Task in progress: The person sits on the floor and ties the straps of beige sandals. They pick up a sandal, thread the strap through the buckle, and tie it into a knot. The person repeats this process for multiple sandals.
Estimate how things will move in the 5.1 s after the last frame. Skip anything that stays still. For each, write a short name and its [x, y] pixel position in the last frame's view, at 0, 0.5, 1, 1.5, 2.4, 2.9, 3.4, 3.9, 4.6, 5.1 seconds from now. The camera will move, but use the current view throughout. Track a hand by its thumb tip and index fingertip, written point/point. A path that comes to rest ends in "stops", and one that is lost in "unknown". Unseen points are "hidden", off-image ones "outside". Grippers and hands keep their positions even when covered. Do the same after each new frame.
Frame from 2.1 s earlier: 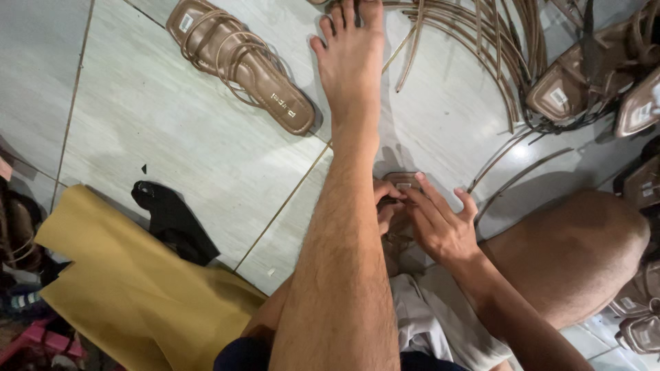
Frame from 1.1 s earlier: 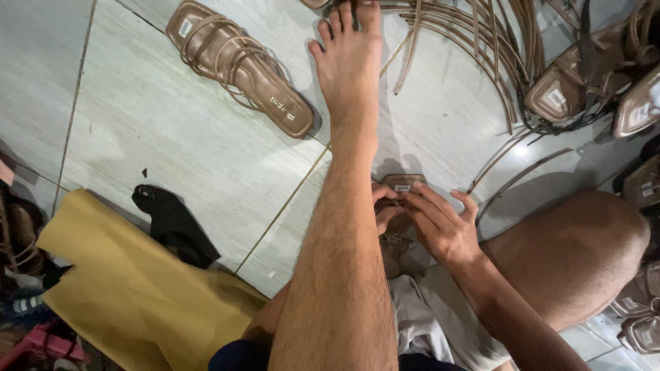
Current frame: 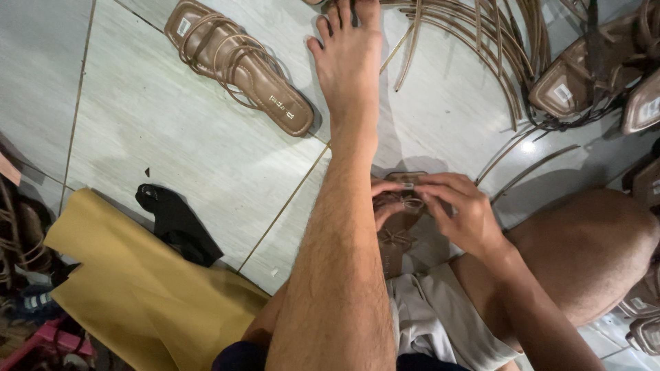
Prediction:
left hand: [369, 31]/[360, 2] [365, 29]/outside [357, 38]/[358, 4] [357, 35]/[356, 6] [360, 33]/outside [359, 36]/outside [358, 37]/outside [356, 41]/outside stops
right hand: [426, 199]/[419, 186] [421, 200]/[415, 194] [424, 199]/[416, 192] [423, 201]/[415, 194] [422, 200]/[416, 192] [421, 198]/[414, 190] [423, 210]/[411, 190] [402, 206]/[404, 195] [418, 211]/[421, 188] [421, 209]/[415, 193]

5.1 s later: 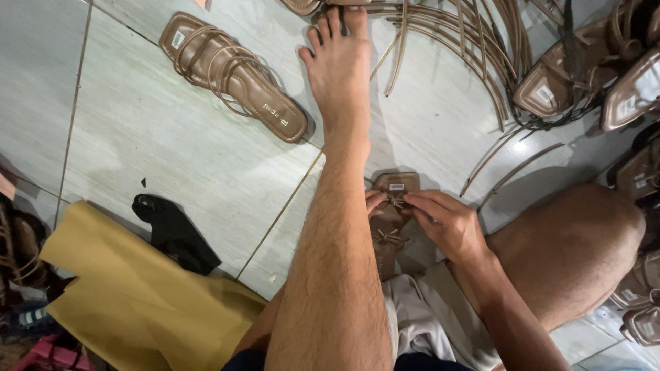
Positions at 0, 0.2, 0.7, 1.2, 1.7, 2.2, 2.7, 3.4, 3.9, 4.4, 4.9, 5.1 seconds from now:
beige sandal with two bows: [389, 226] [388, 226] [386, 228] [385, 228] [386, 227] [397, 239] [391, 229] stops
left hand: [346, 53]/[348, 14] [349, 47]/[349, 15] [346, 52]/[348, 15] [348, 47]/[347, 14] [348, 47]/[349, 18] [348, 40]/[346, 12] [353, 43]/[352, 16] [348, 50]/[350, 9] [348, 51]/[350, 12] [351, 48]/[352, 13] [356, 38]/[354, 3] [351, 49]/[351, 13]
right hand: [416, 212]/[410, 197] [414, 211]/[408, 196] [421, 214]/[413, 194] [406, 218]/[405, 206] [412, 212]/[404, 210] [420, 221]/[418, 218] [395, 207]/[398, 195] [403, 213]/[408, 187] [417, 212]/[412, 194] [417, 203]/[406, 192] [419, 194]/[412, 189] [415, 191]/[413, 186]

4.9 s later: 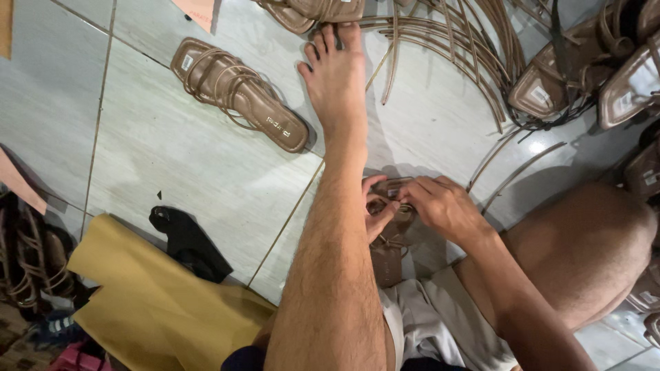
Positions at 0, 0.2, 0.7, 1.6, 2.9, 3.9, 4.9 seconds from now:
beige sandal with two bows: [390, 231] [390, 230] [390, 229] [500, 241] [500, 229] [645, 220] outside
beige strappy sandal: [239, 95] [239, 95] [239, 95] [239, 95] [408, 261] [481, 150] [463, 173]
left hand: [345, 51]/[339, 18] [341, 61]/[338, 28] [341, 61]/[338, 28] [318, 135]/[289, 119] [372, 53]/[372, 20] [378, 50]/[378, 17] [380, 33]/[375, 11]
right hand: [415, 199]/[407, 194] [410, 196]/[408, 191] [424, 190]/[411, 174] [542, 226]/[558, 205] [546, 208]/[532, 178] [618, 132]/[629, 111] [531, 60]/[553, 41]

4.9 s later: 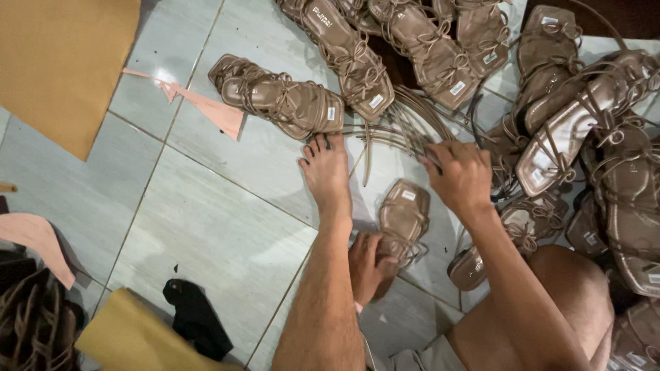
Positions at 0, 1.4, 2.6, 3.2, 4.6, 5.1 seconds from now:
thin beige strap: hidden [447, 200] [428, 230] [460, 196] [442, 228] [460, 251]
right hand: [426, 160]/[434, 150] [497, 207]/[492, 198] [444, 221]/[441, 201] [430, 203]/[432, 195] [419, 231]/[413, 221] [441, 249]/[432, 237]

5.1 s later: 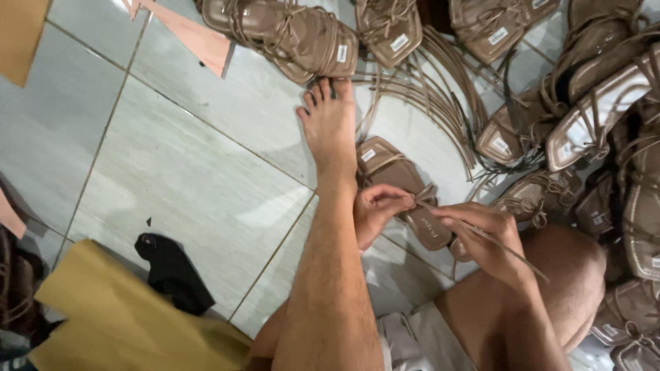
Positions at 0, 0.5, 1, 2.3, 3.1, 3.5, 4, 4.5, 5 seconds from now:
beige strappy sandal: [404, 192] [398, 190] [397, 188] [393, 213] [395, 210] stops
thin beige strap: [469, 227] [446, 224] [443, 202] [420, 229] [450, 223] [448, 234] [448, 218] [442, 224] [443, 224]
left hand: [337, 104]/[334, 76] [336, 102]/[333, 78] [336, 105]/[332, 78] [339, 112]/[339, 80] [338, 101]/[336, 78] [339, 91]/[337, 78] [337, 94]/[334, 78] [339, 86]/[333, 75] [339, 83]/[334, 70]
right hand: [447, 223]/[438, 210] [501, 260]/[478, 241] [483, 230]/[482, 217] [423, 258]/[421, 258] [496, 255]/[491, 246] [487, 285]/[478, 263] [483, 260]/[484, 242] [469, 255]/[470, 239] [491, 269]/[488, 253]

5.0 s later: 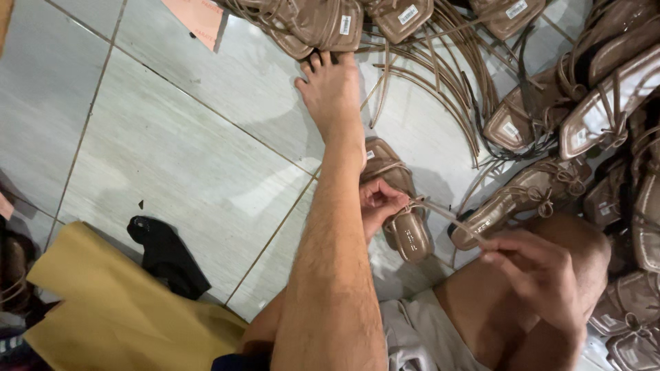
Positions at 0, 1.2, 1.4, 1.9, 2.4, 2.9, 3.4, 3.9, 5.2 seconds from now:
beige strappy sandal: [398, 198] [394, 195] [393, 194] [394, 196] [393, 199] [391, 201] [386, 200] stops
thin beige strap: [443, 212] [405, 212] [405, 215] [416, 216] [407, 218] [403, 219] [399, 214] [396, 213] [389, 216]
left hand: [339, 60]/[333, 44] [335, 73]/[334, 50] [338, 62]/[334, 45] [331, 79]/[333, 54] [332, 81]/[333, 56] [335, 67]/[331, 54] [327, 82]/[329, 58] stops
right hand: [490, 257]/[488, 241] [406, 227]/[406, 209] [416, 207]/[411, 191] [465, 243]/[462, 242] [480, 280]/[488, 264] [411, 236]/[411, 224] [410, 226]/[408, 216] [409, 233]/[407, 226] [388, 224]/[395, 210]

